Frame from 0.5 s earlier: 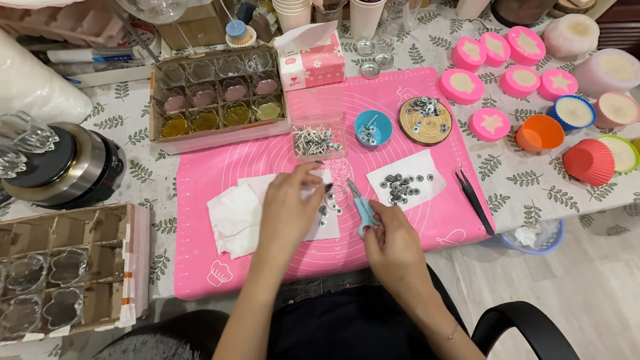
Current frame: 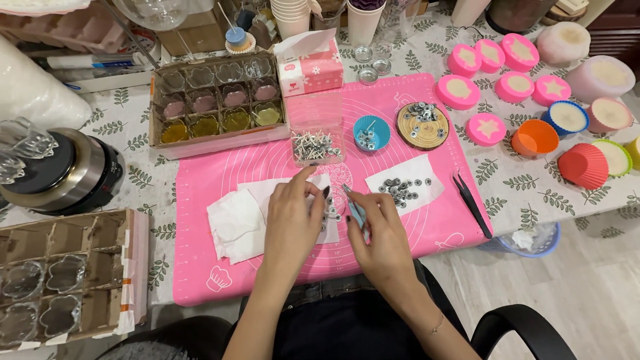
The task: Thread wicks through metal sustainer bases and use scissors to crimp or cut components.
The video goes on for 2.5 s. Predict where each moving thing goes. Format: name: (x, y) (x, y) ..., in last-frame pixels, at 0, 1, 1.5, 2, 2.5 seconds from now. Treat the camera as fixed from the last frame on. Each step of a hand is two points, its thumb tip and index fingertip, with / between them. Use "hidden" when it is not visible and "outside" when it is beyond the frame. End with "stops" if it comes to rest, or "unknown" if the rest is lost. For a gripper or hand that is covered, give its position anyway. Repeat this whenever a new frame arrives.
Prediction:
short white candle wick: hidden (362, 207) (346, 206) (327, 203) (326, 205)
left hand: (320, 197)/(314, 169) (310, 215)/(310, 212) (315, 203)/(312, 181) (308, 205)/(318, 194) (312, 203)/(322, 193)
right hand: (353, 221)/(354, 196) (386, 194)/(380, 185) (367, 213)/(363, 209) (336, 209)/(334, 199) (335, 210)/(337, 202)

